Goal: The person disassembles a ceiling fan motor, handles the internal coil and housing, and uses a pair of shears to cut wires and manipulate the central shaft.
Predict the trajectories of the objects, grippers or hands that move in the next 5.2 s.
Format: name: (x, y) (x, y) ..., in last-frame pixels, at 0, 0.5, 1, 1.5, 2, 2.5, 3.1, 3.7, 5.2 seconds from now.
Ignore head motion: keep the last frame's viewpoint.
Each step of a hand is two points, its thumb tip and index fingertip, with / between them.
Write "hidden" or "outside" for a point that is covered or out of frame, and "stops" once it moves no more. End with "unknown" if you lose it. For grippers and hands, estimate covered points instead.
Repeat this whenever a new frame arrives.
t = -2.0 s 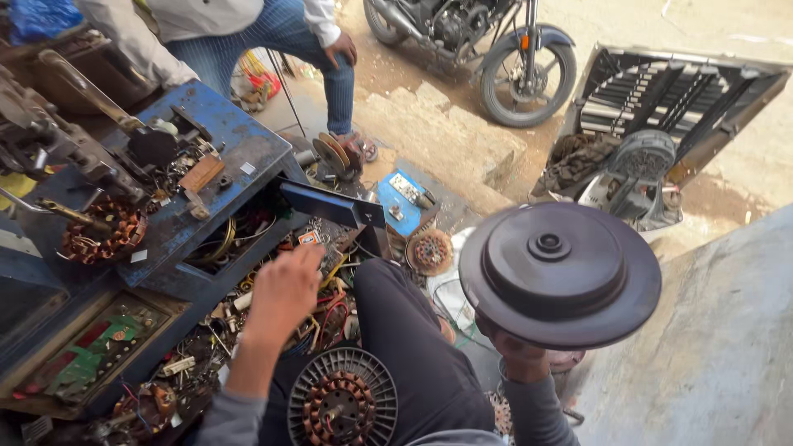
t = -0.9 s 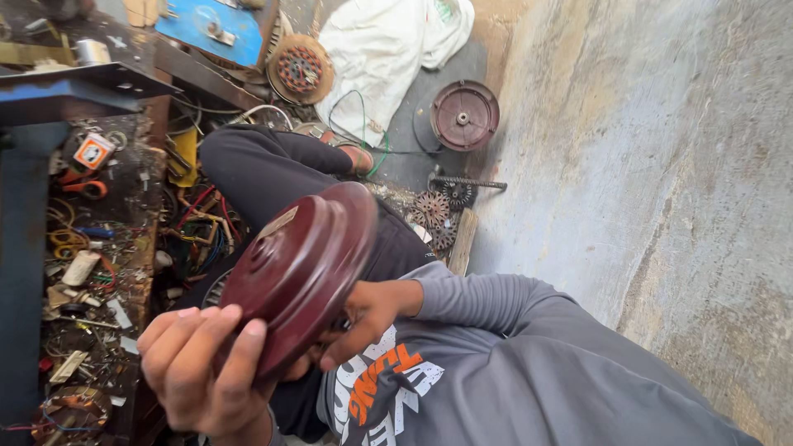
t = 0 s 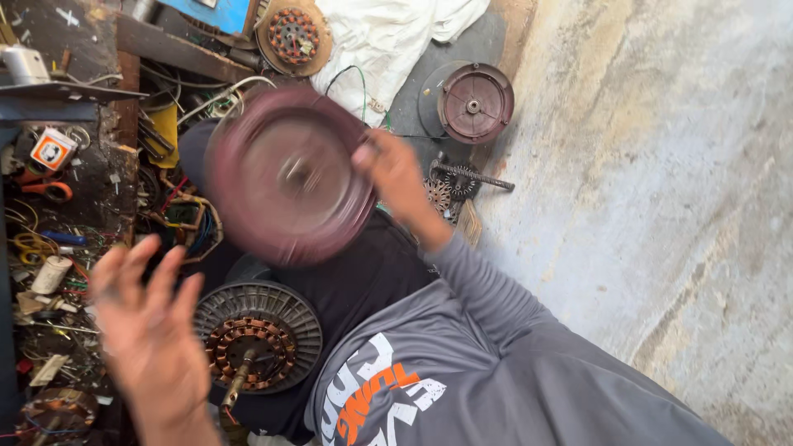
maroon stepped fan cover with centre hole: (292, 176) (402, 83) stops
dark maroon smooth fan cover: (476, 104) (476, 104) (472, 118) (429, 93) (184, 256) (276, 176) (389, 113) (478, 123) (433, 85)
left hand: (151, 295)/(118, 260) (290, 77)/(265, 55) (340, 34)/(321, 10) (269, 169)/(252, 142) (149, 241)/(154, 200) (259, 188)/(231, 145) (367, 148)/(351, 103) (284, 199)/(254, 127) (347, 171)/(332, 131)
right hand: (365, 153)/(369, 130) (411, 81)/(416, 80) (457, 138)/(443, 151) (437, 129)/(440, 123) (292, 227)/(305, 185) (310, 234)/(290, 154) (367, 210)/(341, 149) (493, 204)/(474, 184) (468, 75)/(448, 65)

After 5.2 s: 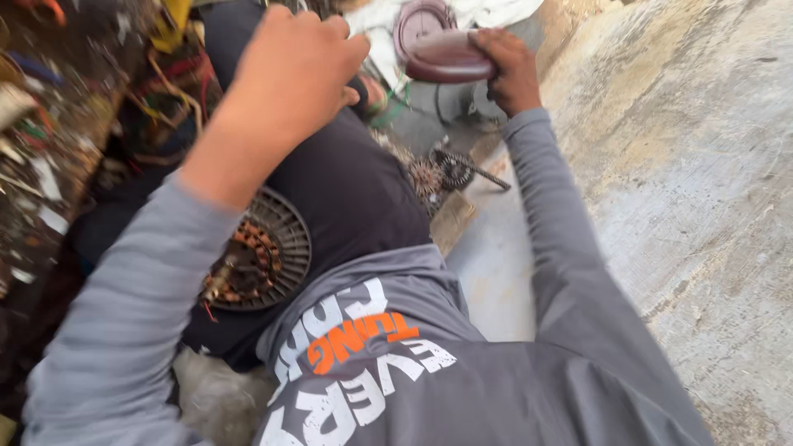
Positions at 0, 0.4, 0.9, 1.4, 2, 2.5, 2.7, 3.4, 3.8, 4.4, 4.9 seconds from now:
dark maroon smooth fan cover: (451, 57) (500, 117) (498, 87) (476, 96) stops
brass-coloured rotor ring: hidden hidden hidden hidden hidden outside (62, 400) (104, 432) outside (178, 374) (222, 301)
left hand: (353, 96)/(356, 42) (176, 211)/(126, 180) (173, 310)/(164, 293) (239, 331)/(214, 319) (191, 388)/(163, 386) (125, 378)/(23, 392) (177, 367)/outside (208, 427)/outside outside outside (239, 400)/outside
right hand: (489, 62)/(476, 42) (513, 97)/(496, 94) (475, 77)/(476, 57) (428, 68)/(437, 42) outside (115, 244)/(87, 232) (191, 335)/(194, 334) (258, 363)/(198, 335) outside/(57, 357) (263, 315)/(87, 300) (326, 271)/(139, 215)

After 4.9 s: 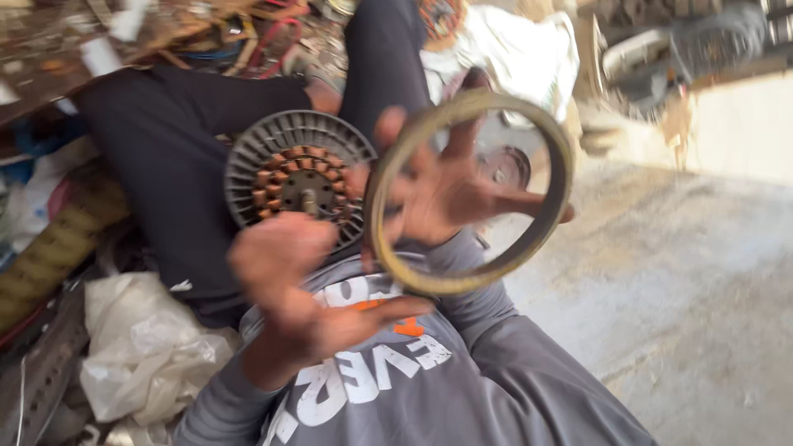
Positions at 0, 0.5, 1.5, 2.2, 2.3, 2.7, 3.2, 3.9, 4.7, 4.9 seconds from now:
brass-coloured rotor ring: (471, 193) (519, 158) (497, 182) stops
copper-wound stator with shaft: (304, 192) (304, 192) (304, 192) (300, 223) (291, 234) (310, 294) (310, 294) (307, 218) (310, 202) (308, 202)
left hand: (414, 298)/(316, 248) (328, 222)/(289, 184) (331, 219)/(299, 192) (338, 258)/(270, 206) (336, 260)/(265, 219) (521, 392)/(534, 321) (276, 290)/(262, 269) (338, 241)/(332, 216) (318, 226)/(308, 218) (320, 225)/(311, 217)
right hand: (563, 212)/(477, 84) (492, 149)/(544, 121) (492, 125)/(530, 104) (321, 245)/(317, 215) (337, 240)/(337, 188) outside (582, 56)/(587, 43) (388, 222)/(389, 216) (328, 223)/(327, 204) (335, 226)/(326, 208)

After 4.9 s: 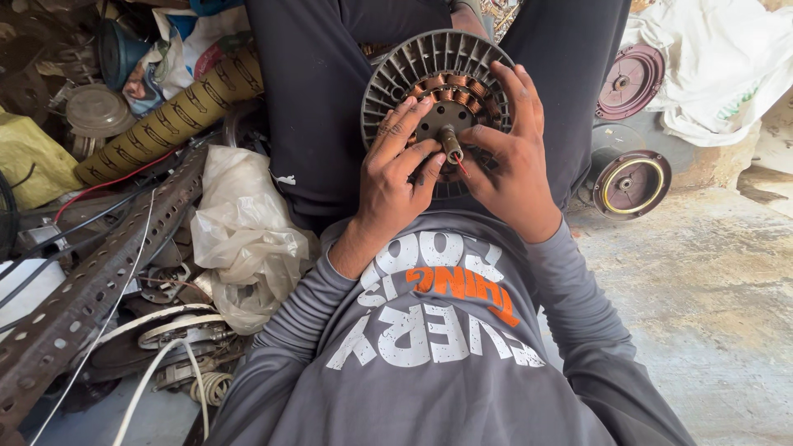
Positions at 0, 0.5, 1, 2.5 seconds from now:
left hand: (445, 155)/(438, 143) (454, 166)/(441, 150) (457, 165)/(442, 165) (428, 158)/(424, 144)
right hand: (460, 161)/(459, 138) (471, 161)/(467, 144) (519, 148)/(518, 136) (438, 170)/(450, 150)

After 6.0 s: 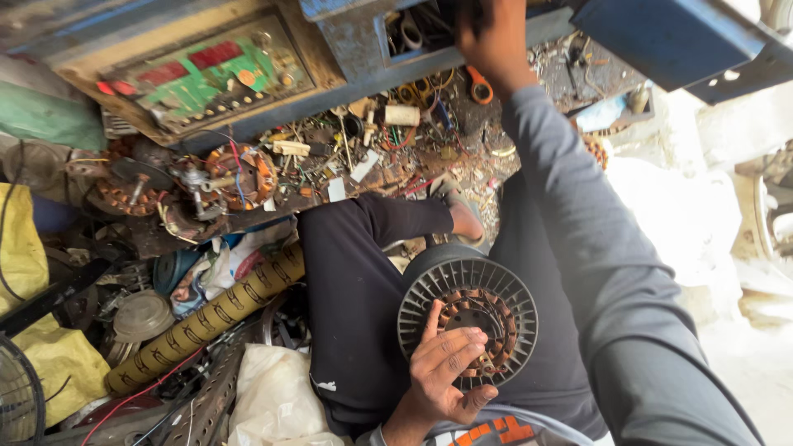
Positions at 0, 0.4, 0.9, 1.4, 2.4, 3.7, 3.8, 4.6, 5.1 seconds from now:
orange-handled shears: (478, 84) (478, 84) hidden hidden outside (485, 363) stops
copper-wound stator with shaft: (472, 332) (472, 346) (468, 345) (481, 328) (471, 359) (444, 320) (444, 318) (449, 317) (455, 316)
left hand: (495, 393)/(483, 346) (493, 403)/(483, 355) (483, 384)/(474, 378) (481, 332)/(482, 321) (467, 365)/(458, 346) (447, 333)/(445, 322) (448, 330)/(447, 318) (457, 330)/(447, 322) (460, 325)/(455, 329)
right hand: (469, 9)/outside (498, 26)/(506, 21) (493, 91)/(505, 77) (684, 301)/(705, 269) outside (485, 389)/(476, 377) stops

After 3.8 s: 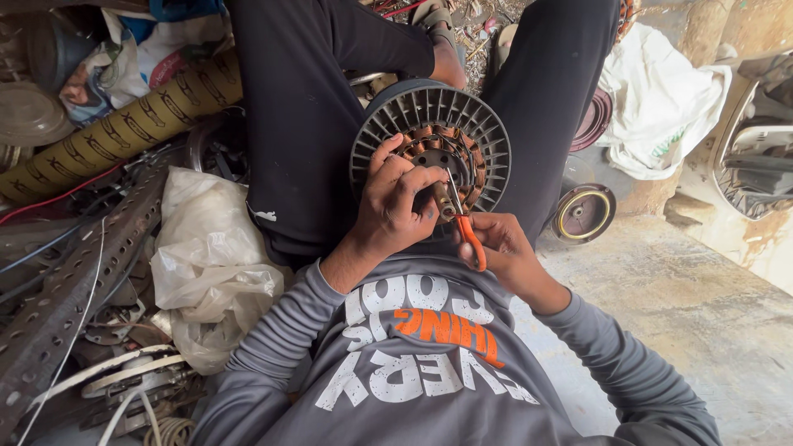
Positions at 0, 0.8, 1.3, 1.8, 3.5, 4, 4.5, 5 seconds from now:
orange-handled shears: (465, 228) (470, 228) (470, 231) (481, 251) hidden outside stops
copper-wound stator with shaft: (435, 171) (442, 170) (448, 171) (454, 173) (445, 163) (434, 195) (442, 197) (432, 199)
left hand: (434, 187)/(440, 170) (446, 187)/(440, 174) (450, 183)/(447, 184) (459, 185)/(451, 177) (421, 194)/(411, 177) (446, 227)/(451, 201) (463, 215)/(463, 195) (436, 211)/(427, 183)
right hand: (461, 252)/(455, 243) (462, 251)/(458, 243) (456, 251)/(455, 238) (475, 281)/(473, 248) (555, 73)/(547, 64) (439, 215)/(447, 196) (447, 219)/(449, 198) (472, 212)/(482, 203)

